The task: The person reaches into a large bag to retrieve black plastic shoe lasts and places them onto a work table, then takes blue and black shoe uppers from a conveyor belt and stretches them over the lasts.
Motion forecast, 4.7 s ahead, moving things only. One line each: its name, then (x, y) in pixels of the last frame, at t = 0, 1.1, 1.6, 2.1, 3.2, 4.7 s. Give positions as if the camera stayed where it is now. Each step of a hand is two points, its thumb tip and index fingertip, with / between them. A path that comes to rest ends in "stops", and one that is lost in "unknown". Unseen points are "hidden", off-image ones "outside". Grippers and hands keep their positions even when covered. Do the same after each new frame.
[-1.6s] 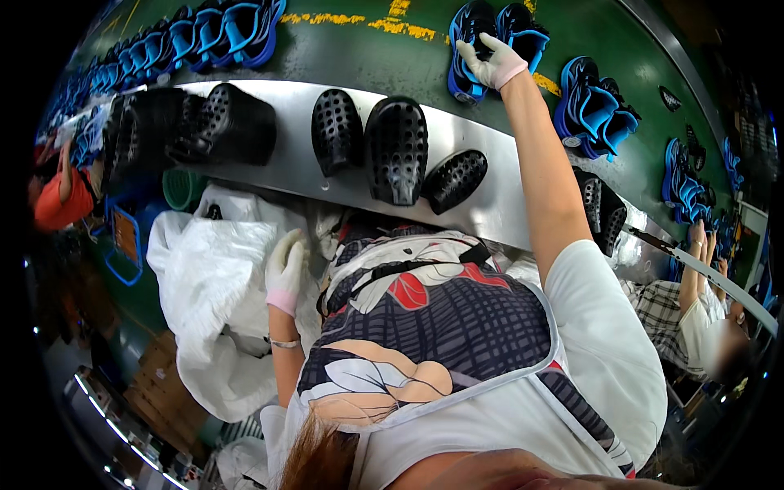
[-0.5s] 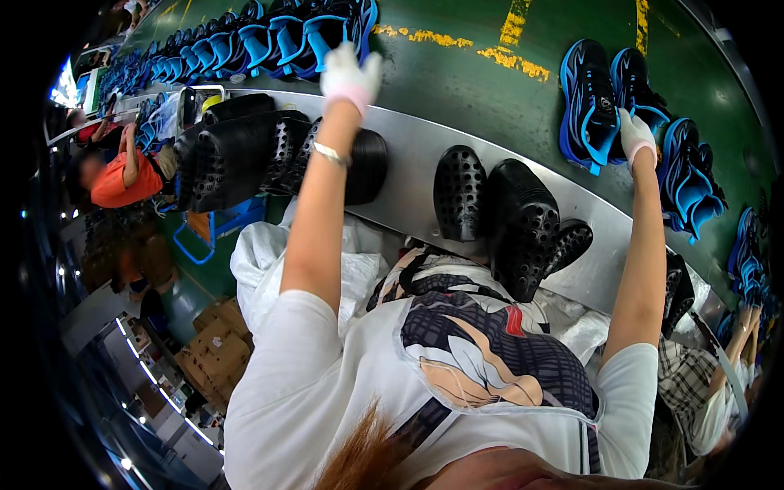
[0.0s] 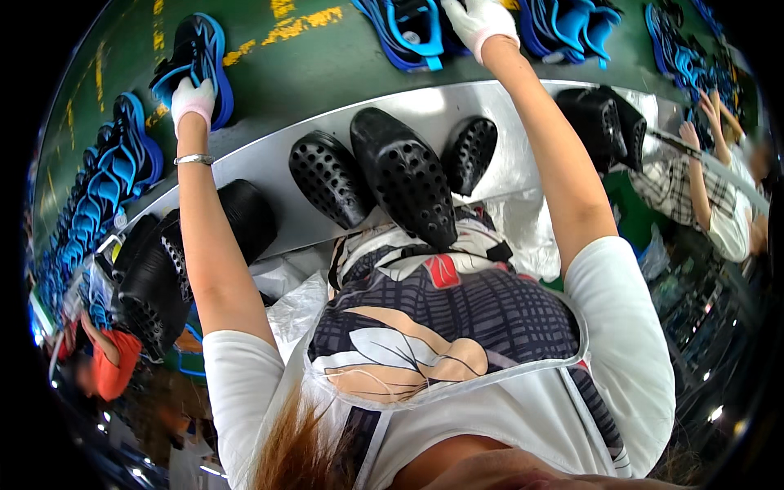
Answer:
black and blue sneaker: (463, 18) outside outside outside outside (355, 14)
black perforated shoe last: (414, 190) (560, 174) (607, 147) (568, 103) hidden hidden
left hand: (205, 81)/(194, 85) (470, 53)/(477, 74) (543, 79)/(538, 69) (499, 61)/(496, 51) (423, 51)/(410, 44) (349, 308)/(327, 297)
right hand: (446, 6)/(458, 2) (504, 197)/(523, 142) (519, 154)/(517, 131) (510, 122)/(509, 113) (386, 0)/(396, 5) (503, 45)/(481, 29)

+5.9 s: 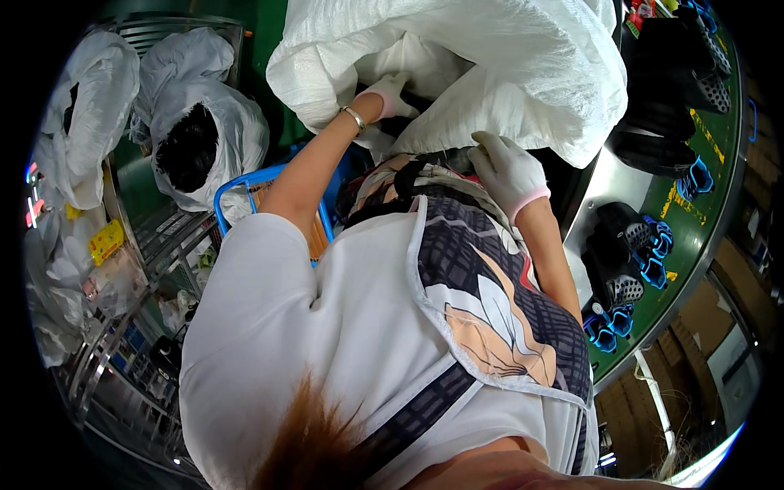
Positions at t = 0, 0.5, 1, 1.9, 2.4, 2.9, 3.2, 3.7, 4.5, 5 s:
black perforated shoe last: hidden hidden hidden (405, 117) (411, 99) (505, 122) (565, 211) (572, 315) (553, 303) (557, 284)
large white woven bag: (459, 67) (460, 73) (460, 85) (450, 94) (466, 87) (574, 137) stops
left hand: (415, 114)/(405, 77) (412, 98)/(417, 116) (419, 122)/(411, 132) (386, 104)/(399, 103) (371, 67)/(408, 69) (488, 109)/(503, 112) (549, 219)/(550, 183) (551, 256)/(566, 242) (593, 318)/(607, 320) (596, 297)/(606, 314)
right hand: (476, 154)/(479, 139) (481, 162)/(484, 150) (472, 160)/(471, 142) (474, 160)/(474, 158) (477, 145)/(461, 136) (535, 205)/(530, 169) (590, 236)/(582, 209) (581, 323)/(588, 304) (552, 320)/(559, 303) (560, 300)/(552, 291)

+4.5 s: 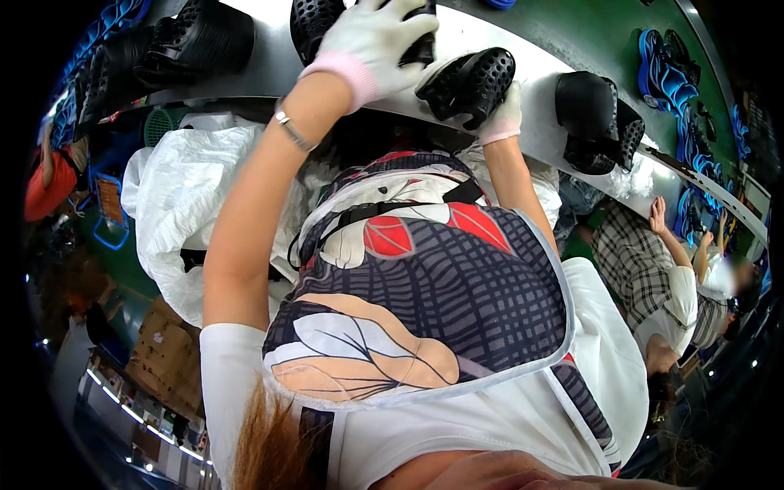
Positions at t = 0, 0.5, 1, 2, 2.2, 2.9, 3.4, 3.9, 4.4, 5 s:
black perforated shoe last: (475, 86) (445, 78) (378, 93) stops
black perforated shoe last: hidden hidden hidden (279, 257) (279, 250) (270, 252) (260, 281) (169, 341) (159, 346) (189, 315)
large white woven bag: (190, 214) (190, 214) (190, 214) (190, 214) (200, 285) (207, 242) stops
left hand: (427, 64)/(436, 24) (382, 70)/(417, 35) (313, 148)/(304, 114) (267, 259)/(268, 262) (266, 258)/(262, 261) (272, 254)/(269, 250) (266, 286)/(257, 279) (196, 340)/(175, 340) (184, 344)/(159, 318) (197, 332)/(191, 296)
right hand: (513, 80)/(487, 66) (471, 73)/(472, 74) (449, 64)/(460, 56) (317, 192)/(320, 179) (262, 272)/(256, 261) (266, 254)/(267, 241) (264, 280)/(252, 268) (176, 290)/(150, 303) (182, 320)/(143, 314) (179, 305)/(168, 271)

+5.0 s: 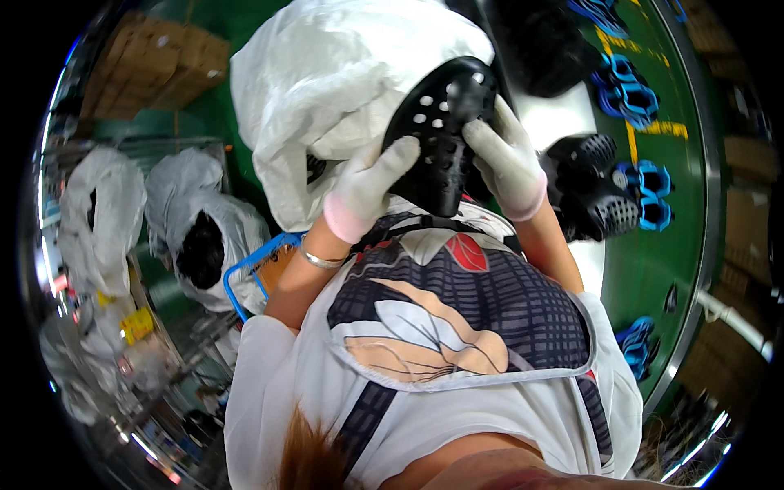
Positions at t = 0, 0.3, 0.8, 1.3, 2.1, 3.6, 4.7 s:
small black perforated shoe last: hidden hidden hidden hidden hidden (565, 231) (586, 205)
black perforated shoe last: (441, 132) (494, 155) (574, 186) (617, 206) stops
left hand: (409, 139)/(434, 122) (464, 156)/(478, 150) (560, 167)/(561, 155) (585, 131)/(583, 124) (529, 138)/(525, 126) (630, 85)/(619, 66) (651, 166)/(648, 163)
right hand: (466, 125)/(455, 90) (529, 157)/(516, 127) (594, 205)/(604, 183) (612, 248)/(621, 241) (595, 229)/(601, 224) (570, 255)/(568, 259) (584, 232)/(594, 228)

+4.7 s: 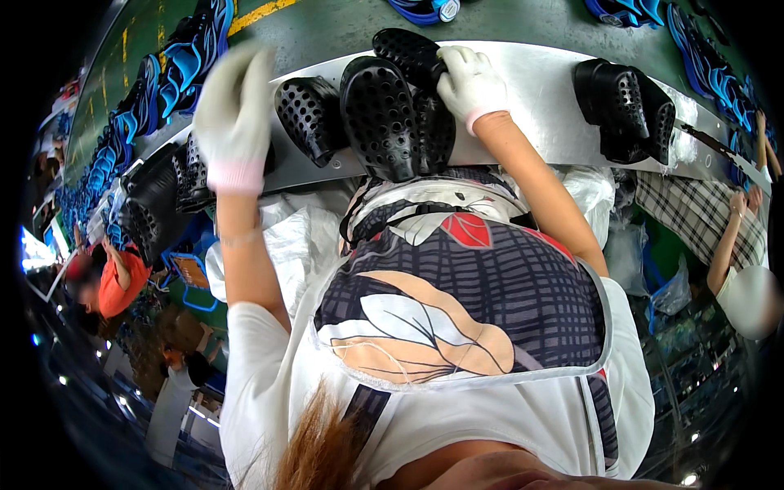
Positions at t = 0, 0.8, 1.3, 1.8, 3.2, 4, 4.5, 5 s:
small black perforated shoe last: (408, 55) (425, 84) (428, 90) (480, 73) (483, 84) stops
black perforated shoe last: (432, 132) (471, 89) hidden hidden hidden hidden hidden hidden
black perforated shoe last: (380, 116) (380, 116) (380, 116) (380, 116) (301, 64) hidden hidden hidden
left hand: (277, 60)/(279, 51) (440, 132)/(434, 115) (389, 175)/(394, 165) (317, 157)/(320, 141) (259, 45)/(280, 30) (373, 35)/(373, 9) (383, 27)/(380, 17) (316, 41)/(311, 21)
right hand: (445, 75)/(440, 53) (508, 104)/(511, 87) (450, 119)/(435, 85) (471, 97)/(477, 63) (323, 110)/(352, 78) outside outside outside

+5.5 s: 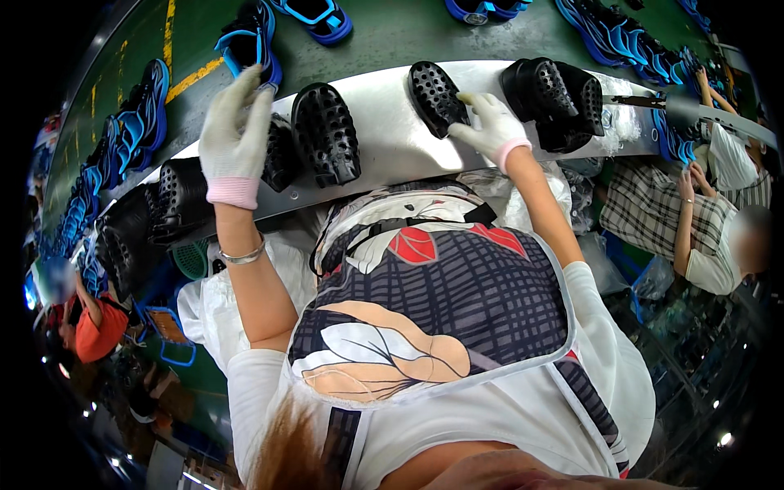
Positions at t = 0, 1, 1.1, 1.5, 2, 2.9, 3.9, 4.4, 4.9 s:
black and blue sneaker: (316, 15) (316, 15) (316, 15) (316, 15) (307, 5) (299, 11) (280, 35) (277, 31) (248, 8)
small black perforated shoe last: (437, 98) (446, 111) (447, 113) stops
black perforated shoe last: (327, 132) (307, 91) (285, 86) (275, 49) (296, 8) hidden hidden hidden hidden
black perforated shoe last: outside outside outside outside outside hidden outside outside (190, 46)
left hand: (267, 93)/(258, 67) (296, 84)/(316, 58) (276, 81)/(293, 57) (262, 43)/(279, 41) (323, 46)/(315, 27) (326, 45)/(325, 45) (303, 75)/(291, 70) (304, 71)/(292, 67) (270, 30)/(277, 13)
right hand: (456, 126)/(464, 98) (365, 157)/(347, 81) (342, 145)/(336, 80) (306, 71)/(329, 54) (313, 4)/outside (280, 18)/(287, 12) outside outside (325, 14)/(297, 23)

